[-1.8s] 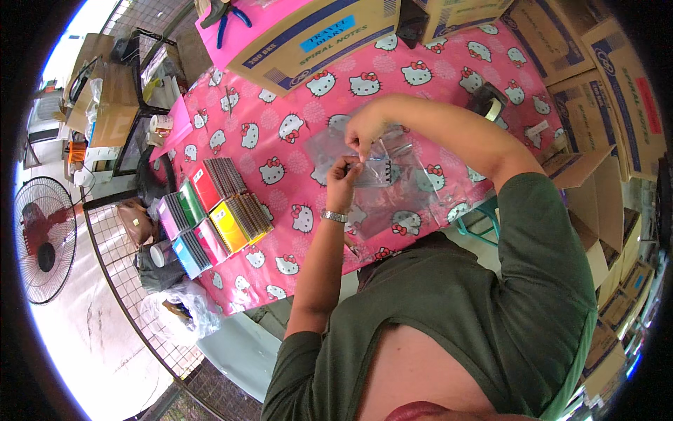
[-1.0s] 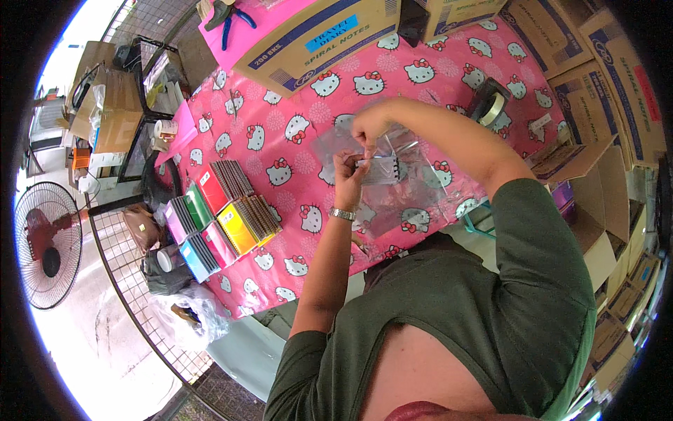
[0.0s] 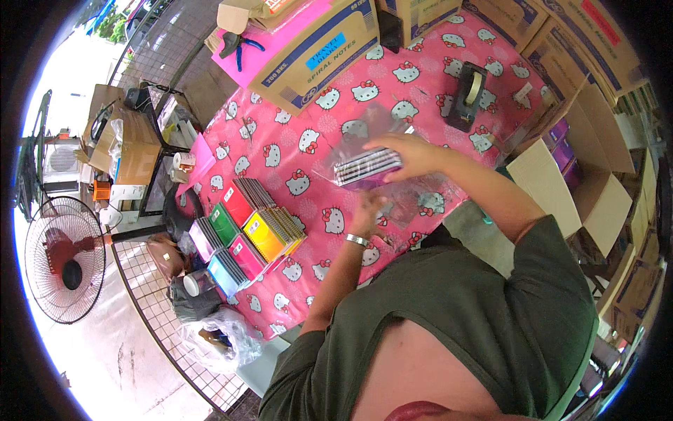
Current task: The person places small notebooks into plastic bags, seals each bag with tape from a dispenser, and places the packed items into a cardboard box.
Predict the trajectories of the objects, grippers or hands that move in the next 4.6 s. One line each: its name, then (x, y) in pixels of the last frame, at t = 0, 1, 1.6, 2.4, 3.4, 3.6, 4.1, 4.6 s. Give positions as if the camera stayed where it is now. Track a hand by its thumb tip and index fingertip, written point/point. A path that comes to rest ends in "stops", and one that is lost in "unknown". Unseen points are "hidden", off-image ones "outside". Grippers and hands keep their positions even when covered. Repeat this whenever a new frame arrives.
plastic-wrapped pack of notebooks with purple cover: (368, 167) (385, 184) (381, 179) (380, 177) (379, 177) (448, 129) (598, 163) (561, 146)
left hand: (383, 200)/(382, 196) (371, 176)/(374, 167) (377, 189)/(376, 180) (372, 182)/(368, 172) (361, 180)/(372, 170) (400, 160)/(407, 138) (386, 181)/(388, 172) (318, 218)/(319, 210)
right hand: (390, 180)/(367, 147) (390, 172)/(381, 163) (390, 191)/(392, 180) (468, 118)/(468, 123) (389, 196)/(381, 166) (453, 157)/(464, 116) (613, 165)/(607, 164) (559, 146)/(568, 143)

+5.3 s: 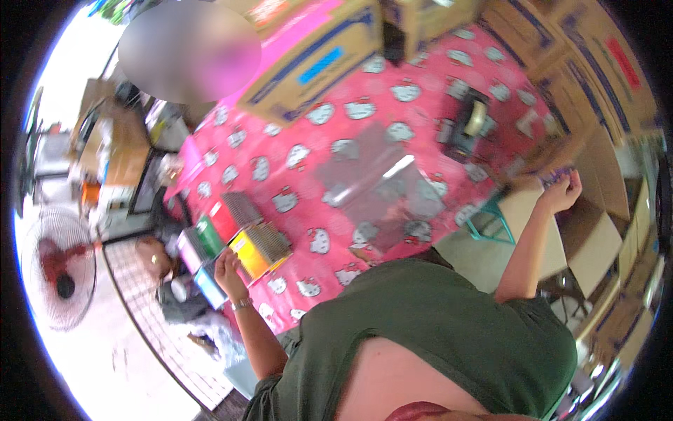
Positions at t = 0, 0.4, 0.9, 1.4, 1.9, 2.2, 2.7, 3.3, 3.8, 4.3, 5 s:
stack of assorted colored spiral notebooks: hidden hidden hidden (195, 243) (211, 287) (262, 290) (282, 304) (293, 305) (283, 319) (284, 312) (354, 219)
left hand: (227, 256)/(228, 251) (186, 252)/(183, 250) (202, 253)/(194, 251) (198, 256)/(189, 253) (206, 298)/(207, 286) (253, 300)/(254, 289) (273, 314)/(276, 303) (288, 319)/(290, 306) (269, 332)/(270, 317) (272, 324)/(274, 310) (359, 234)/(341, 211)
right hand: (565, 172)/(573, 170) (229, 197)/(225, 188) (210, 224)/(206, 213) (198, 257)/(204, 242) (221, 217)/(226, 193) (214, 239)/(219, 225) (251, 224)/(241, 209) (236, 261)/(226, 242) (222, 291)/(219, 267) (212, 280)/(211, 265) (370, 227)/(356, 200)

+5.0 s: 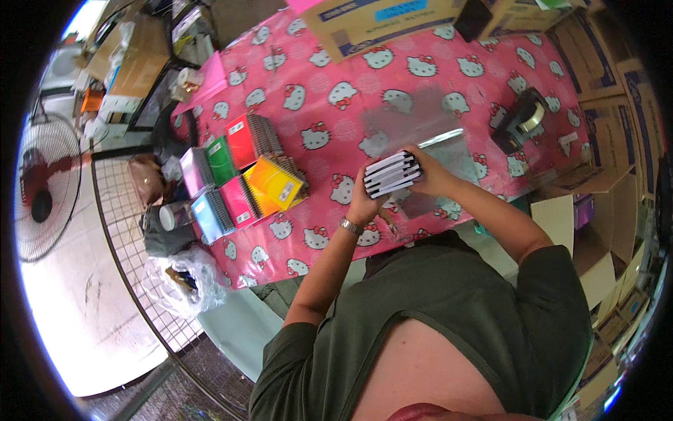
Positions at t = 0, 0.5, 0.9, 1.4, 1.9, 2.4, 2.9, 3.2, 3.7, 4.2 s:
stack of assorted colored spiral notebooks: (392, 175) (395, 180) (393, 183) (424, 147) (413, 147) stops
clear plastic wrapper: (421, 142) (421, 142) (421, 142) (421, 142) (423, 182) (430, 183) (446, 168) (437, 150) (412, 130) (431, 142)
left hand: (391, 193)/(378, 163) (405, 190)/(389, 161) (405, 193)/(389, 165) (417, 211)/(418, 203) (411, 207)/(413, 203) (408, 199)/(411, 193) (365, 165)/(361, 158) (431, 191)/(426, 164) (430, 185)/(424, 161) (400, 165)/(396, 151)
right hand: (406, 188)/(401, 155) (401, 188)/(406, 156) (401, 198)/(401, 154) (440, 134)/(443, 149) (433, 131)/(435, 146) (447, 190)/(444, 184) (461, 143)/(458, 135) (457, 130)/(451, 119) (412, 110)/(407, 108) (427, 152)/(422, 144)

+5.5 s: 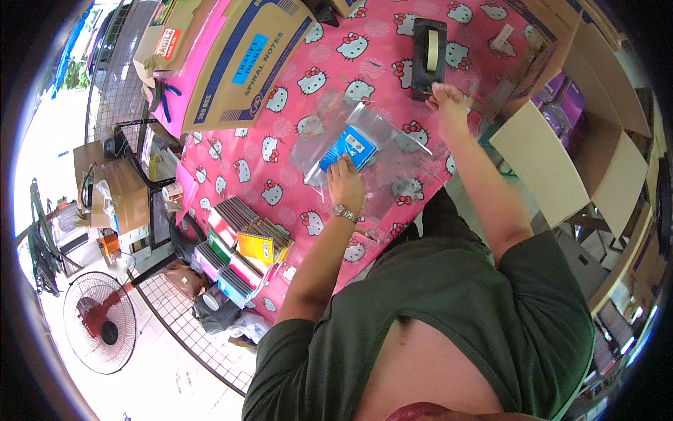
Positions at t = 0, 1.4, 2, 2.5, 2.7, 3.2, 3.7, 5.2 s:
stack of assorted colored spiral notebooks: (349, 151) (353, 163) (363, 186) (366, 195) (360, 188) (364, 176) (369, 176) (349, 191)
clear plastic wrapper: (348, 151) (352, 170) (363, 185) (366, 195) (360, 189) (364, 177) (369, 177) (347, 191)
left hand: (353, 173)/(343, 154) (306, 153)/(331, 161) (348, 185)/(354, 171) (350, 211)/(353, 191) (352, 200)/(350, 192) (356, 191)/(350, 181) (353, 184)/(351, 175) (331, 200)/(336, 175)
right hand: (436, 84)/(435, 89) (381, 160)/(370, 170) (371, 178)/(358, 166) (383, 202)/(379, 195) (366, 198)/(368, 189) (431, 81)/(429, 87) (347, 181)/(354, 166) (360, 185)/(343, 171)

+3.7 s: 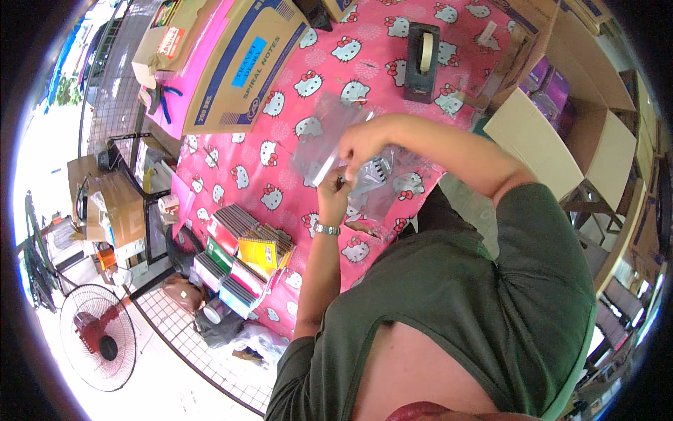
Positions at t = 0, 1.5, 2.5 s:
stack of assorted colored spiral notebooks: (369, 174) (350, 190) (353, 191)
clear plastic wrapper: (369, 174) (350, 188) (353, 189)
left hand: (354, 182)/(351, 174) (334, 198)/(337, 174) (342, 188)/(339, 174)

